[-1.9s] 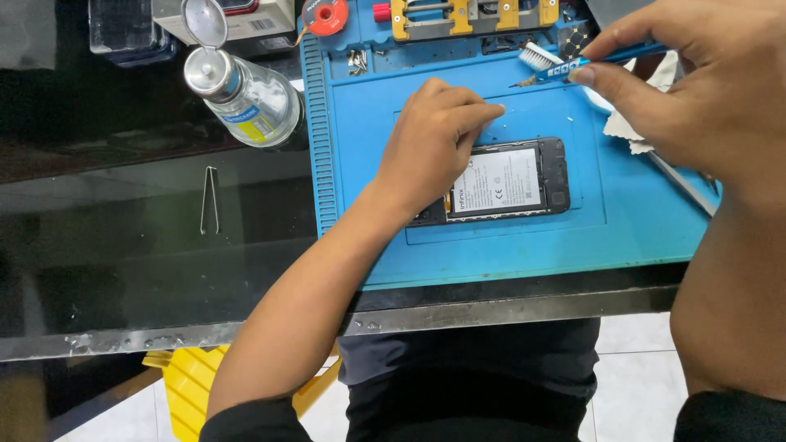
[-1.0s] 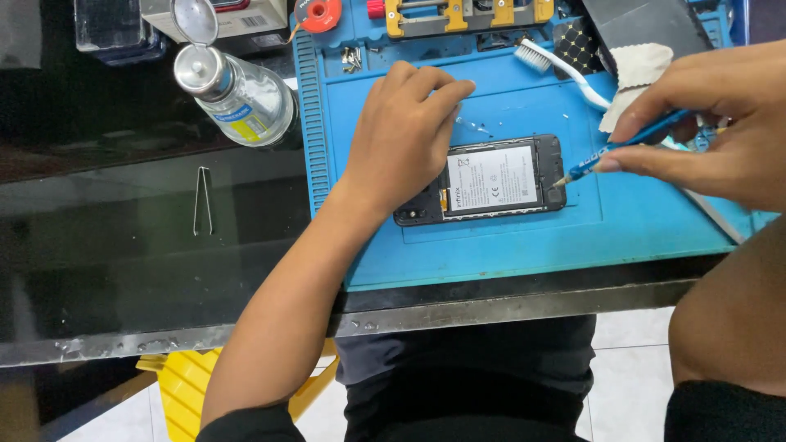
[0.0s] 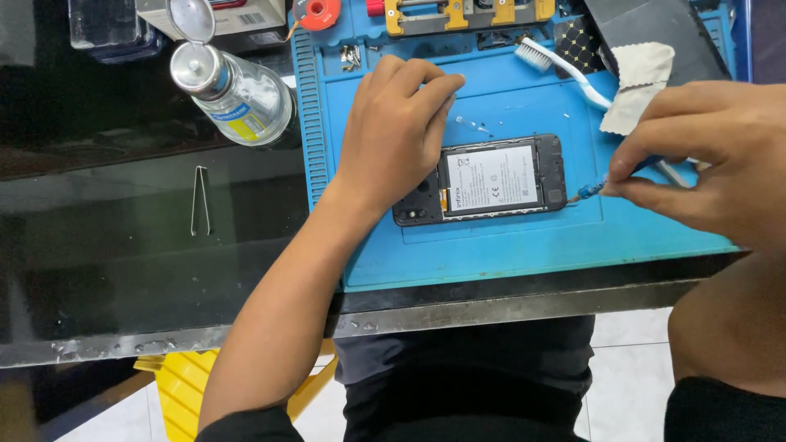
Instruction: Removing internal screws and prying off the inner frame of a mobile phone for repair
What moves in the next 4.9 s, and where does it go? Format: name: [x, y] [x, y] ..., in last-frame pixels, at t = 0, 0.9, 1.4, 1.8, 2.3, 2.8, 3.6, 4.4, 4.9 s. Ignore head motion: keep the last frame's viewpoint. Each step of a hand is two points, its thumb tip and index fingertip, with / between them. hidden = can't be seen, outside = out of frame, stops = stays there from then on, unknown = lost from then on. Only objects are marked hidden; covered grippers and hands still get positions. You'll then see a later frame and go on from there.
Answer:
blue precision screwdriver: [626, 172] [615, 183] [627, 184] [594, 195] [611, 189] [631, 176] [619, 179] stops
left hand: [445, 94]/[456, 83] [428, 77]/[440, 63] [417, 70]/[429, 59] [418, 71]/[430, 58] [418, 70]/[430, 58] [421, 72]/[435, 58] stops
right hand: [612, 196]/[614, 174] [590, 202]/[604, 176] [575, 215]/[636, 159] [582, 183]/[611, 150] [586, 200]/[561, 137] [589, 185]/[616, 120] [590, 200]/[582, 135] [610, 202]/[592, 168] [604, 200]/[594, 156]

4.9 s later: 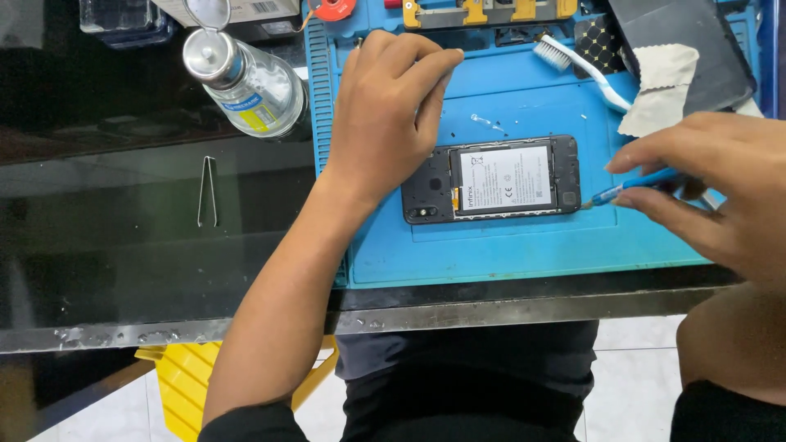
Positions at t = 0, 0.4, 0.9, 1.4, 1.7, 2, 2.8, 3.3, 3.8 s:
blue precision screwdriver: [639, 184] [649, 186] [646, 188] [643, 189] [656, 167] [625, 113] [640, 83] [646, 81] [659, 99]
left hand: [442, 70]/[458, 55] [444, 71]/[460, 56] [444, 71]/[460, 56] [447, 74]/[463, 59] [470, 94]/[484, 81] [502, 134]/[513, 117] [492, 110]/[500, 123] [472, 116]/[509, 109] [490, 105]/[505, 99]
right hand: [621, 204]/[612, 159] [609, 211]/[630, 148] [615, 214]/[613, 162] [634, 211]/[619, 175] [643, 182]/[647, 149] [608, 130]/[630, 96] [621, 101]/[645, 71] [632, 98]/[650, 61] [637, 112]/[652, 84]

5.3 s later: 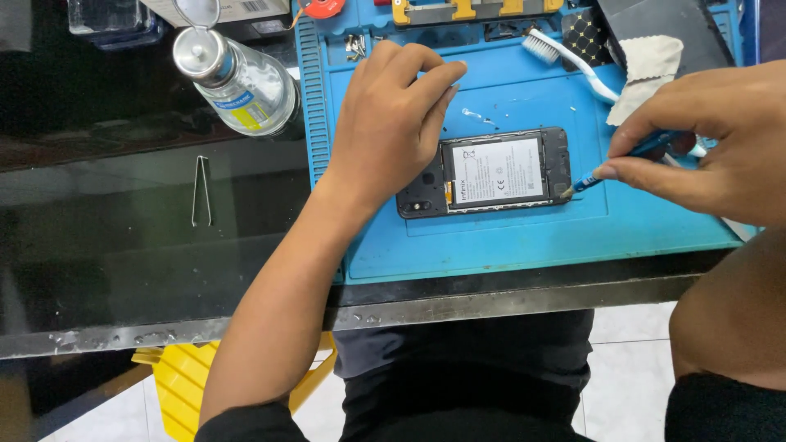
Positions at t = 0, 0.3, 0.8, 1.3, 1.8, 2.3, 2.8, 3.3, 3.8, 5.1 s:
blue precision screwdriver: [631, 156] [628, 158] [617, 177] [581, 194] [587, 188] [597, 181] [598, 174] [621, 183] [620, 183] [635, 177]
right hand: [604, 181]/[610, 151] [600, 185]/[610, 155] [584, 191]/[607, 176] [578, 202]/[607, 194] [583, 202]/[592, 181] [585, 158]/[595, 97] [599, 156]/[581, 129] [595, 206]/[593, 150] [604, 207]/[583, 160] [587, 200]/[597, 143]

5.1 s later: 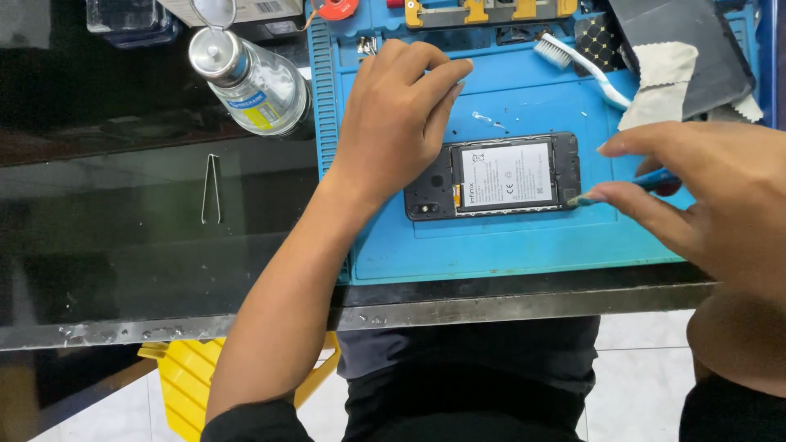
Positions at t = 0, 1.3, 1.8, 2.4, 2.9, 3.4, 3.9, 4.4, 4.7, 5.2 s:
blue precision screwdriver: [643, 182] [636, 183] [636, 185] [638, 182] [616, 112] [639, 86] [677, 66] [714, 48] [697, 43] [583, 158]
left hand: [454, 79]/[464, 67] [454, 79]/[464, 68] [455, 79]/[466, 68] [482, 116]/[499, 99] [514, 129]/[508, 126] [484, 108]/[498, 105] [481, 104]/[496, 97] [463, 218]/[458, 121] [430, 238]/[422, 151] [424, 242]/[422, 154]
right hand: [594, 204]/[606, 147] [587, 212]/[607, 144] [608, 212]/[600, 161] [622, 208]/[612, 156] [595, 123]/[620, 81] [616, 100]/[649, 52] [678, 108]/[667, 53] [680, 51]/[673, 53] [654, 76]/[693, 25] [564, 158]/[535, 117]

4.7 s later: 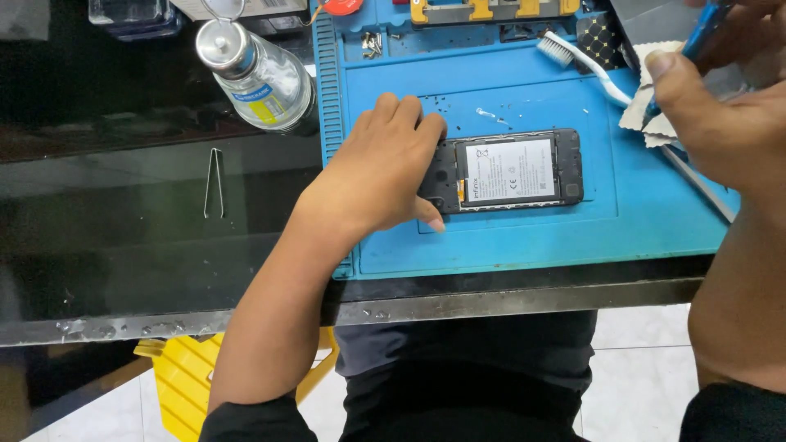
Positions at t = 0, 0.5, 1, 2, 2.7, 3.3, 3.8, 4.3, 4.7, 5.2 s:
blue precision screwdriver: [698, 39] [588, 149] [645, 92] [635, 155] [620, 152] stops
black smartphone with exposed battery: [495, 172] [496, 173] [511, 172] [503, 175] [501, 178] [496, 175] [518, 186] [523, 190] [520, 184] [525, 191]
left hand: [434, 231]/[427, 144] [428, 236]/[427, 147] [442, 200]/[441, 136] [437, 195]/[427, 164] [437, 196]/[431, 165] [438, 202]/[442, 157] [452, 204]/[448, 176] [447, 201]/[452, 177] [444, 200]/[449, 171] [440, 204]/[448, 181]
right hand: [656, 71]/[695, 21] [569, 150]/[541, 110] [621, 99]/[633, 41] [612, 121]/[624, 83] [516, 193]/[498, 135] [505, 204]/[477, 154] [475, 179]/[492, 169] [474, 188]/[486, 173] [460, 198]/[475, 169] [464, 191]/[475, 172]

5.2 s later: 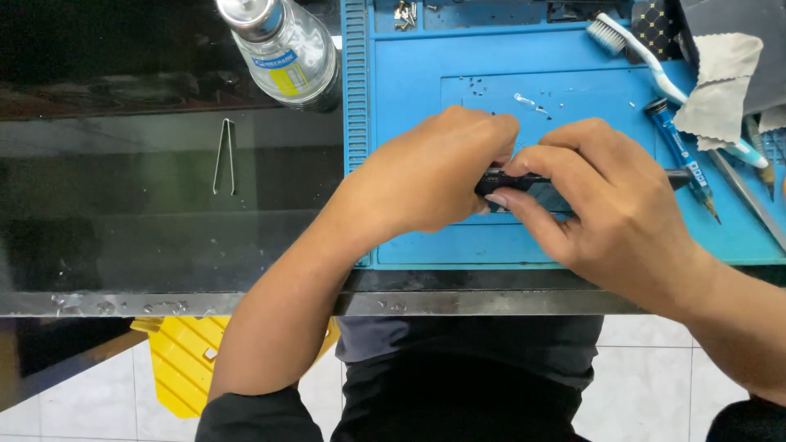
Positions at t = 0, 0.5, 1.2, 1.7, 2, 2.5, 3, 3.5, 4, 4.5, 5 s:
black smartphone with exposed battery: [569, 189] [569, 190] [568, 186] [570, 186] [570, 186] [568, 185] [551, 169] [548, 168] [541, 173] stops
left hand: [471, 196]/[482, 173] [478, 195]/[478, 179] [477, 206]/[479, 176] [474, 199]/[487, 173] [475, 198]/[485, 172] [477, 203]/[487, 170] [485, 195]/[482, 152] [488, 164]/[483, 133] [470, 218]/[471, 148] [469, 226]/[478, 145] [473, 226]/[479, 147]
right hand: [502, 184]/[518, 165] [498, 187]/[517, 162] [502, 189]/[518, 170] [501, 191]/[533, 165] [500, 190]/[532, 164] [501, 186]/[530, 161] [532, 144]/[542, 113] [541, 156]/[524, 117] [568, 139]/[558, 108] [565, 170]/[514, 154] [568, 155]/[512, 147]

